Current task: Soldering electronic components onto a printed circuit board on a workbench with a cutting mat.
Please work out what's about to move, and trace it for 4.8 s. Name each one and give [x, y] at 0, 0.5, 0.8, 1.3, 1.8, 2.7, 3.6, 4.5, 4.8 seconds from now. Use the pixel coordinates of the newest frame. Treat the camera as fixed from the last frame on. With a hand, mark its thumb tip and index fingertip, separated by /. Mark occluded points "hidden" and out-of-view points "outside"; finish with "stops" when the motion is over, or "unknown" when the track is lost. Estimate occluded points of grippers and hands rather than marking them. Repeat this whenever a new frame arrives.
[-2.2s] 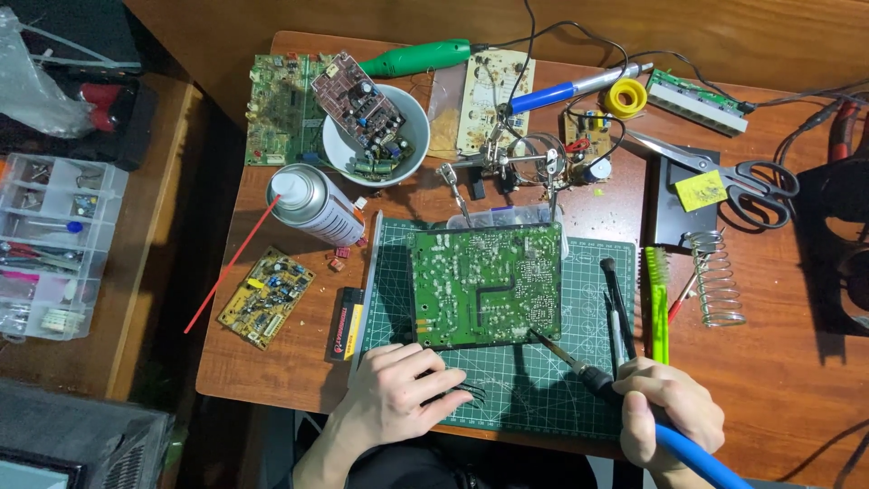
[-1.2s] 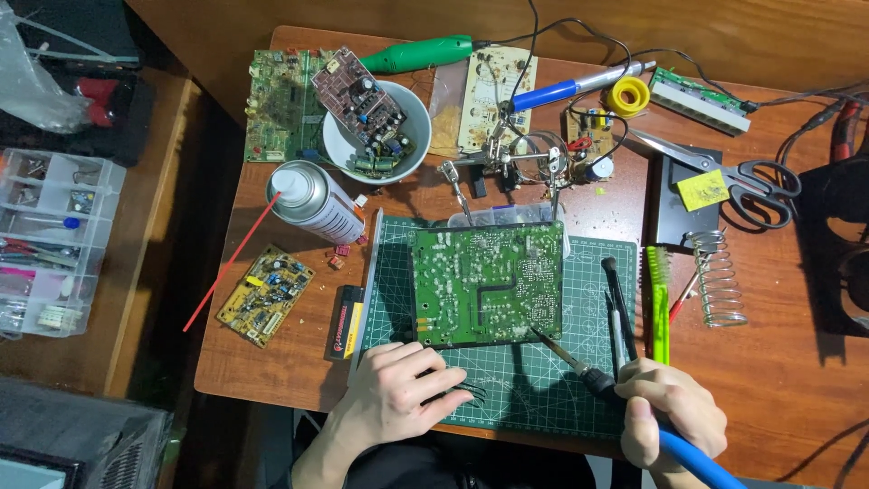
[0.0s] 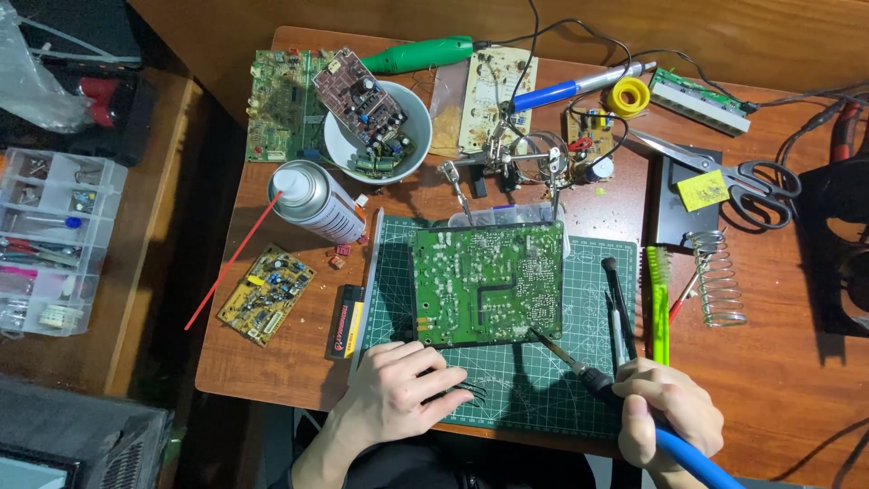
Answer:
right hand: [635, 393]/[622, 393] [632, 392]/[620, 394] [635, 390]/[619, 390] [633, 385]/[616, 379] [628, 390]/[611, 383] [621, 399]/[607, 398] [619, 403]/[608, 407] stops

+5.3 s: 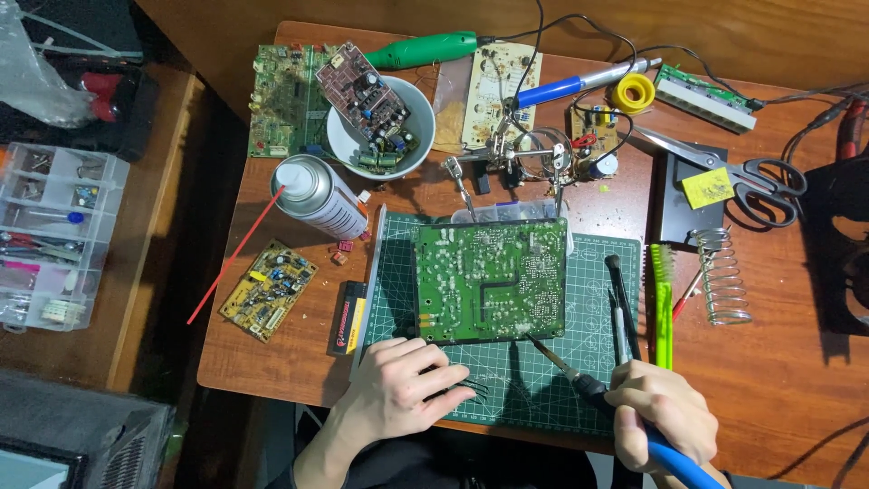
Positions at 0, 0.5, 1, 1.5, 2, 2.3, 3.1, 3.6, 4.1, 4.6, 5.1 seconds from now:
blue-handled soldering iron with black grip: [615, 412] [617, 410] [614, 411] [621, 409] [622, 409] [625, 406] [620, 397] stops
right hand: [623, 400]/[609, 406] [623, 398]/[611, 404] [620, 401]/[606, 406] [631, 401]/[619, 400] [631, 397]/[618, 400] [637, 399]/[621, 396] [634, 382]/[618, 378] [632, 390]/[613, 379] [633, 387]/[613, 383] [641, 391]/[617, 379] [633, 387]/[613, 378]

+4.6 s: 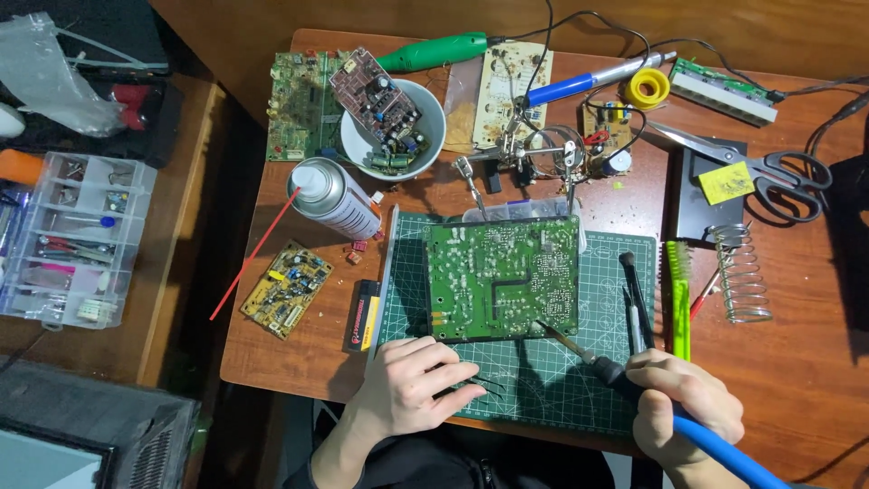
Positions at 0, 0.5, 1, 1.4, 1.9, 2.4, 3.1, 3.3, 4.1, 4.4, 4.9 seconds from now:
right hand: [655, 389]/[632, 377] [647, 385]/[627, 377] [647, 391]/[628, 382] [639, 398]/[625, 384] [637, 395]/[622, 385] [643, 395]/[629, 387] [639, 395]/[625, 387] [642, 394]/[627, 386] [630, 394]/[617, 388] [641, 405]/[626, 388] [631, 390]/[619, 385]

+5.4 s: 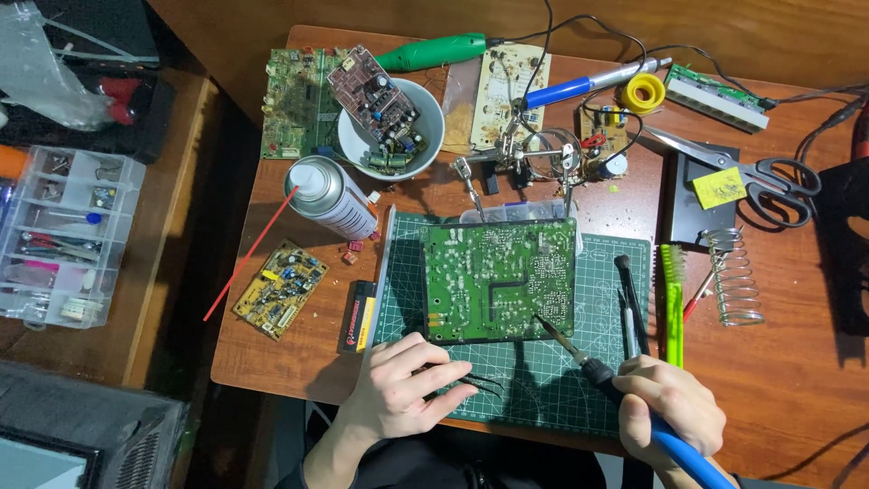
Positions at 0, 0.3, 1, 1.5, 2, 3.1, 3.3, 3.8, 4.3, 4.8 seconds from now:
blue-handled soldering iron with black grip: [621, 395] [620, 396] [611, 396] [606, 397] [619, 398] [616, 402] [614, 404] [613, 407] [621, 412] [618, 414]
right hand: [627, 393]/[616, 385] [627, 394]/[616, 383] [614, 403]/[603, 383] [605, 406]/[599, 384] [625, 397]/[613, 386] [624, 395]/[611, 394] [619, 395]/[608, 395] [618, 400]/[606, 399] [622, 404]/[613, 404] [622, 403]/[611, 406]

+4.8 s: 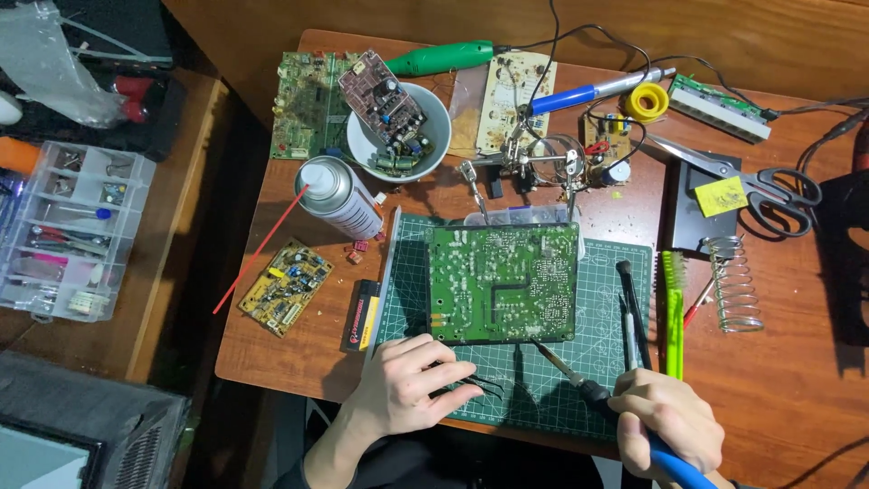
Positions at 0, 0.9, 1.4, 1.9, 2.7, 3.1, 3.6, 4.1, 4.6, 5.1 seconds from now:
blue-handled soldering iron with black grip: [619, 417] [619, 414] [624, 416] [628, 415] [629, 410] [628, 411] [629, 411] [632, 412] [676, 414] [671, 400]
black curved tweezers: [471, 380] [472, 380] [471, 380] [472, 380] [473, 381] [473, 380] [473, 380] [473, 381] [437, 351] [479, 364]
left hand: [482, 388]/[473, 371] [483, 388]/[472, 371] [483, 388]/[472, 371] [484, 388]/[473, 370] [484, 389]/[472, 372] [483, 388]/[472, 372] [485, 388]/[472, 372] [483, 387]/[472, 372] [447, 349]/[453, 336] [473, 367]/[477, 355]
right hand: [623, 406]/[612, 409] [623, 404]/[612, 406] [631, 406]/[618, 408] [634, 403]/[622, 408] [638, 401]/[627, 401] [638, 400]/[625, 405] [637, 400]/[625, 400] [641, 400]/[630, 403] [713, 424]/[686, 403] [690, 398]/[665, 382]

